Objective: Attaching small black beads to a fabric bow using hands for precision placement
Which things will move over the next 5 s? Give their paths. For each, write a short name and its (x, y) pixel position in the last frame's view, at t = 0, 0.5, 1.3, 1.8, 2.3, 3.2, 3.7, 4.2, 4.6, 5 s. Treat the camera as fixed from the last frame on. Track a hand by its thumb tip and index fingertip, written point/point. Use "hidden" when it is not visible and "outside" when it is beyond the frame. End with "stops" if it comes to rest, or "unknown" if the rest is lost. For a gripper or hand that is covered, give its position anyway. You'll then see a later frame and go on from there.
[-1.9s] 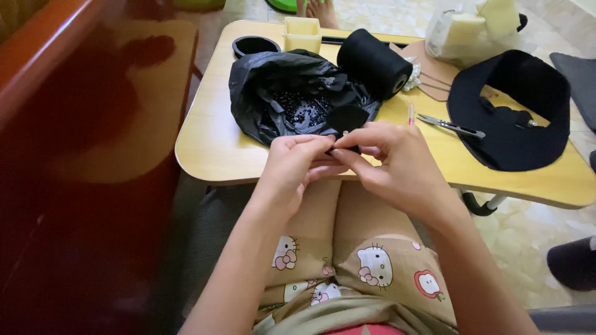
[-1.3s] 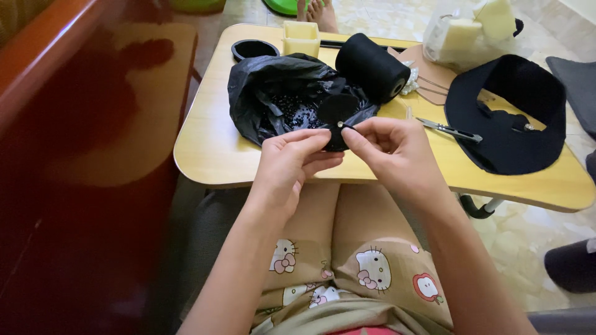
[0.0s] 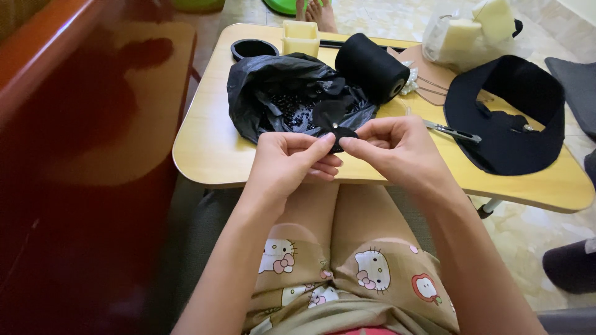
black fabric bow: (334, 126) (336, 124) (340, 118) (336, 113) (337, 111) (223, 105) (213, 98) (267, 95) (277, 102) (280, 105)
sewing needle with thread: hidden hidden hidden hidden hidden (419, 104) (486, 91) (301, 120) (297, 129) (297, 131)
left hand: (329, 137)/(332, 148) (340, 152)/(337, 149) (341, 151)/(337, 146) (331, 136)/(334, 142) (330, 135)/(334, 140) (220, 125)/(223, 132) (214, 120)/(216, 126) (273, 114)/(277, 121) (285, 121)/(289, 126) (289, 123)/(291, 128)
right hand: (344, 146)/(347, 149) (343, 143)/(349, 146) (344, 139)/(348, 141) (351, 134)/(352, 137) (348, 135)/(355, 139) (433, 111)/(430, 117) (516, 74)/(496, 85) (311, 119)/(306, 116) (307, 132)/(299, 131) (305, 135)/(299, 136)

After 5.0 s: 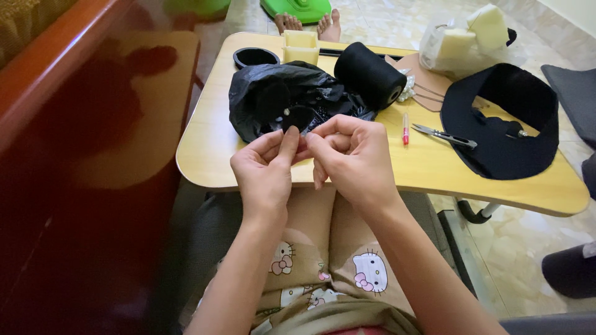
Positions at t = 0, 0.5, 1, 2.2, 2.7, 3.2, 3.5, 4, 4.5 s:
black fabric bow: (286, 111) (288, 110) (288, 110) (291, 113) (297, 114) (299, 111) (301, 111) (253, 109) (265, 109)
sewing needle with thread: (303, 136) (304, 136) (304, 136) (305, 137) hidden hidden hidden hidden (461, 104)
left hand: (294, 128)/(297, 133) (297, 129)/(299, 132) (296, 129)/(297, 132) (299, 132)/(300, 134) (303, 135)/(306, 133) (304, 132)/(309, 134) (303, 132)/(310, 137) (265, 121)/(274, 123) (268, 132)/(279, 133)
right hand: (310, 140)/(305, 141) (312, 140)/(305, 143) (313, 141)/(305, 143) (311, 144)/(303, 147) (307, 136)/(304, 143) (331, 113)/(341, 126) (326, 117)/(318, 124) (409, 111)/(413, 105) (460, 105)/(462, 108)

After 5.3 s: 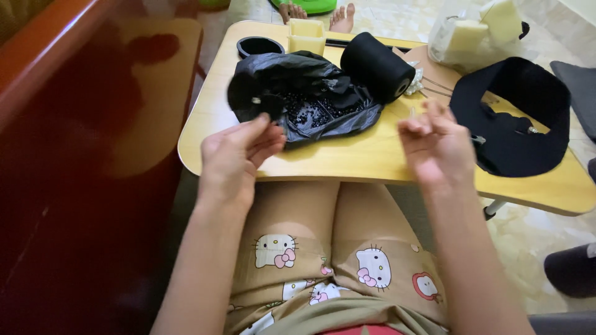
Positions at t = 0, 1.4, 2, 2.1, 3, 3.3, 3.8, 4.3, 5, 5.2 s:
black fabric bow: (255, 100) (300, 115) (312, 140) (316, 146) (308, 147) (291, 134) (297, 132) (304, 131) stops
left hand: (263, 117)/(266, 124) (306, 137)/(303, 142) (314, 135)/(319, 146) (308, 132)/(316, 144) (324, 146)/(325, 154) (309, 121)/(311, 125) (318, 125)/(314, 132) (324, 125)/(321, 135) (326, 121)/(323, 133) (327, 126)/(321, 134)
right hand: (435, 98)/(433, 100) (304, 144)/(315, 151) (335, 132)/(338, 139) (338, 136)/(342, 142) (335, 140)/(338, 154) (333, 138)/(336, 151) (352, 120)/(340, 126) (344, 127)/(342, 126) (338, 135)/(338, 135) (339, 134)/(339, 134)

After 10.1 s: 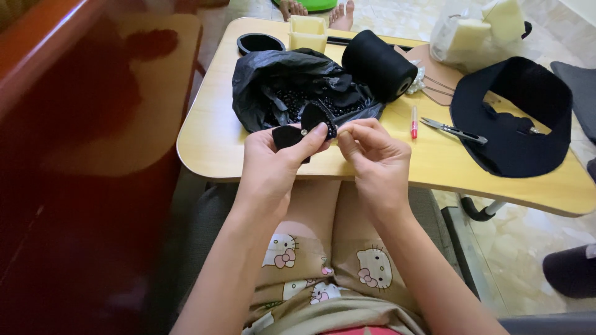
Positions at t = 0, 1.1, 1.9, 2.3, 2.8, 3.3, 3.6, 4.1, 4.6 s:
black fabric bow: (304, 131) (303, 131) (304, 132) (303, 130) (305, 130) (303, 130) (312, 132) (266, 107) (222, 108)
sewing needle with thread: (336, 132) (336, 133) (335, 133) (335, 132) (336, 131) (334, 124) (332, 126) (432, 93) (477, 103)
left hand: (331, 127)/(320, 132) (326, 128)/(317, 133) (328, 128)/(319, 133) (326, 127)/(318, 131) (328, 128)/(319, 133) (326, 129)/(317, 137) (334, 131)/(328, 135) (272, 107)/(273, 109) (229, 110)/(226, 102)
right hand: (335, 133)/(336, 132) (334, 133)/(335, 131) (330, 134)/(332, 134) (329, 133)/(329, 135) (332, 136)/(332, 133) (347, 124)/(339, 119) (334, 134)/(341, 122) (450, 90)/(445, 96) (491, 100)/(484, 105)

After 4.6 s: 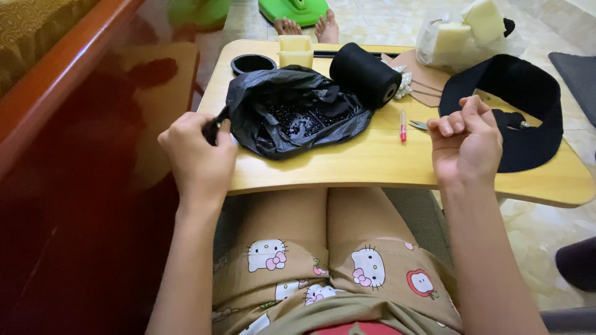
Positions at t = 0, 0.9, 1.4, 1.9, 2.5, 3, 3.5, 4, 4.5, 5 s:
black fabric bow: (215, 126) (267, 135) (274, 137) (278, 138) (292, 141) (298, 144) (307, 146) (300, 147) (242, 143) (298, 155)
sewing needle with thread: (463, 100) (300, 145) (300, 147) (304, 144) (317, 140) (318, 135) (325, 128) hidden hidden hidden
left hand: (222, 127)/(218, 120) (284, 133)/(283, 135) (289, 137)/(292, 137) (293, 139)/(296, 139) (309, 140)/(309, 140) (308, 146)/(313, 139) (309, 147)/(316, 146) (290, 149)/(307, 141) (229, 146)/(243, 135) (288, 163)/(291, 160)
right hand: (476, 97)/(470, 102) (314, 147)/(310, 142) (315, 149)/(308, 145) (311, 146)/(307, 146) (321, 137)/(318, 145) (320, 137)/(320, 138) (326, 131)/(323, 130) (364, 110)/(359, 114) (457, 93)/(457, 102) (299, 161)/(298, 148)

